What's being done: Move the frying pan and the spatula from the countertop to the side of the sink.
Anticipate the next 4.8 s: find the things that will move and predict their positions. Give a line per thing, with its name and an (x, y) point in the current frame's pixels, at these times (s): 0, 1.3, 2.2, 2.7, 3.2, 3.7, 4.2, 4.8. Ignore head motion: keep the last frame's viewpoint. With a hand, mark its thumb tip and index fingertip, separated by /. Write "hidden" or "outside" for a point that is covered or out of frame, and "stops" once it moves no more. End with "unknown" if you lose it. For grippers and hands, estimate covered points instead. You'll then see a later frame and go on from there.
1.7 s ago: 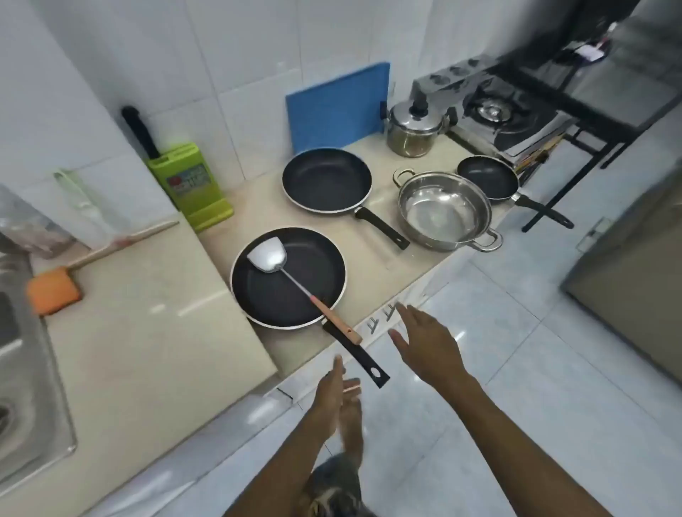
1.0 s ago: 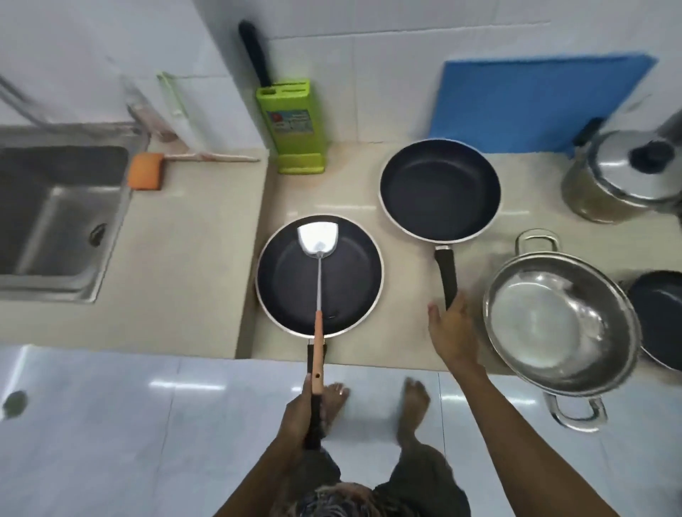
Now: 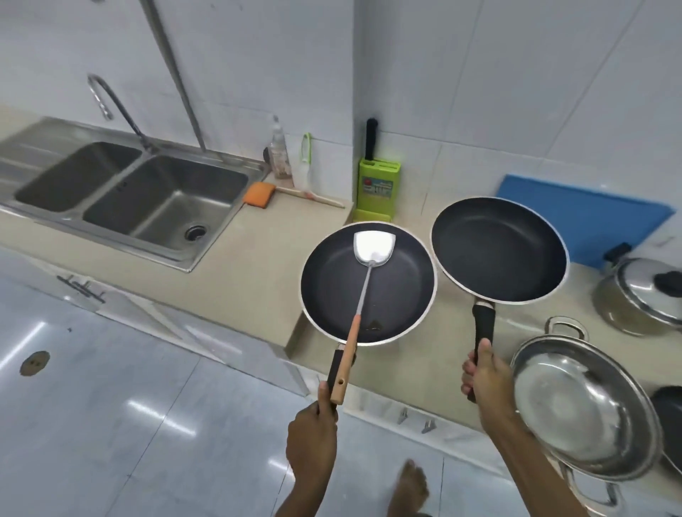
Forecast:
large black frying pan: (369, 284) outside outside outside outside outside outside outside
metal spatula with wooden handle: (360, 306) outside outside outside outside outside outside outside
large black frying pan: (500, 250) (11, 165) outside outside outside outside outside outside
left hand: (320, 382)/(340, 422) outside outside outside outside outside outside outside
right hand: (485, 339)/(469, 358) outside outside outside outside outside outside outside

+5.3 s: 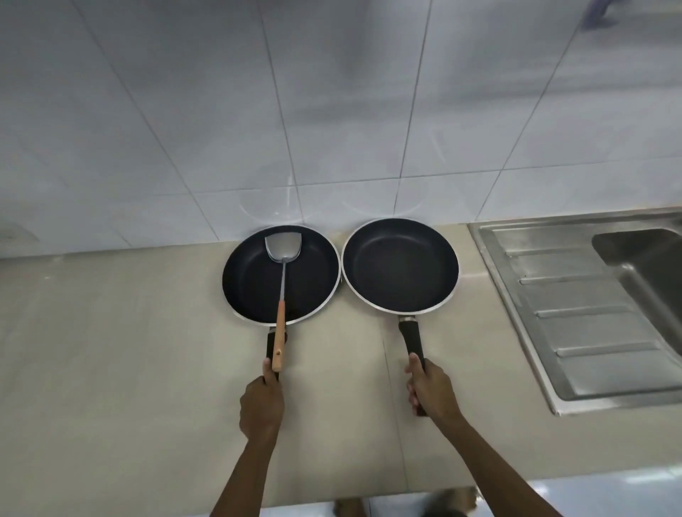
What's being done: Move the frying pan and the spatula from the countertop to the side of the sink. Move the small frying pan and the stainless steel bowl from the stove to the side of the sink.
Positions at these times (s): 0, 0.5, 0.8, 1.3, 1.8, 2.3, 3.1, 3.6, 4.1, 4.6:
left hand: (263, 361)/(275, 391) (265, 401)/(281, 438) (412, 499)/(387, 503) outside outside outside outside outside outside outside
right hand: (414, 355)/(407, 378) (424, 383)/(421, 396) (497, 496)/(483, 473) outside outside outside outside outside outside outside

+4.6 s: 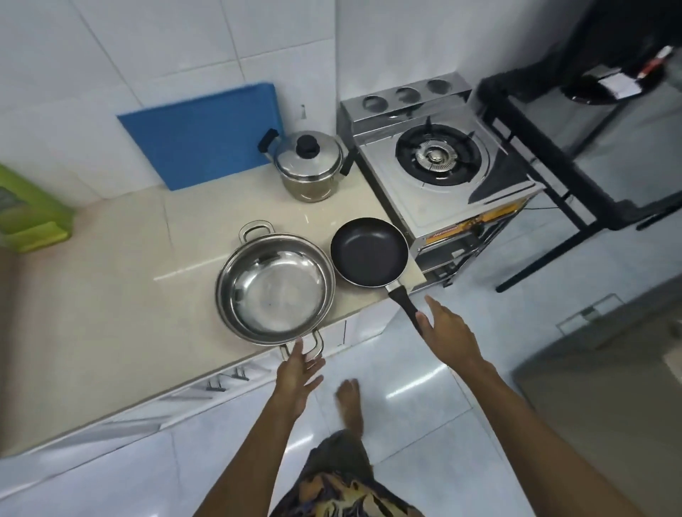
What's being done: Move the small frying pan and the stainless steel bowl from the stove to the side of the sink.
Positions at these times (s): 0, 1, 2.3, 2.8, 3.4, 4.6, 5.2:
two-handled stainless steel bowl: (276, 289) (277, 303) outside outside hidden outside outside
small black frying pan: (369, 253) (358, 246) outside outside outside outside outside
left hand: (305, 340)/(317, 352) (311, 338)/(310, 344) outside outside outside outside outside
right hand: (420, 314)/(427, 300) (407, 287)/(401, 271) outside outside outside outside outside

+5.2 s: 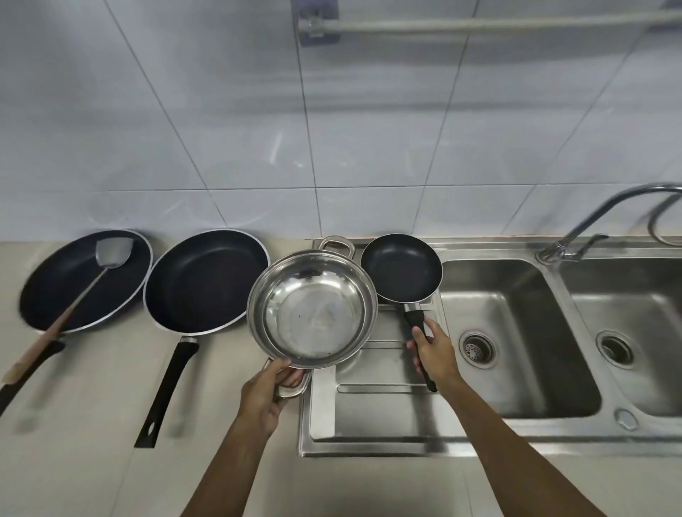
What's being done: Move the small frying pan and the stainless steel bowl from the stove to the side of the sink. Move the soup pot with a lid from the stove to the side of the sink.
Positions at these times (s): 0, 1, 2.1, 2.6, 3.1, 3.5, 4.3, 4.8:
two-handled stainless steel bowl: (312, 309) (316, 307) (338, 307) stops
left hand: (293, 362)/(296, 361) (292, 366)/(293, 366) outside outside outside outside outside outside
right hand: (416, 329)/(420, 315) (417, 350)/(423, 338) outside outside outside outside outside outside

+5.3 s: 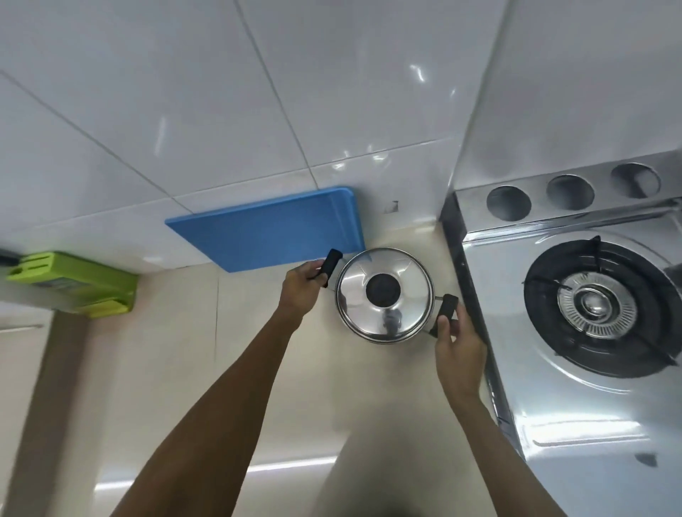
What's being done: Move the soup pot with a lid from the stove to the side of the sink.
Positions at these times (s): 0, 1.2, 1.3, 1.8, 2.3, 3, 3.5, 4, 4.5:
steel soup pot with lid: (384, 295) outside outside outside outside outside outside outside outside
left hand: (323, 281)/(326, 270) outside outside outside outside outside outside outside outside
right hand: (443, 319)/(455, 302) outside outside outside outside outside outside outside outside

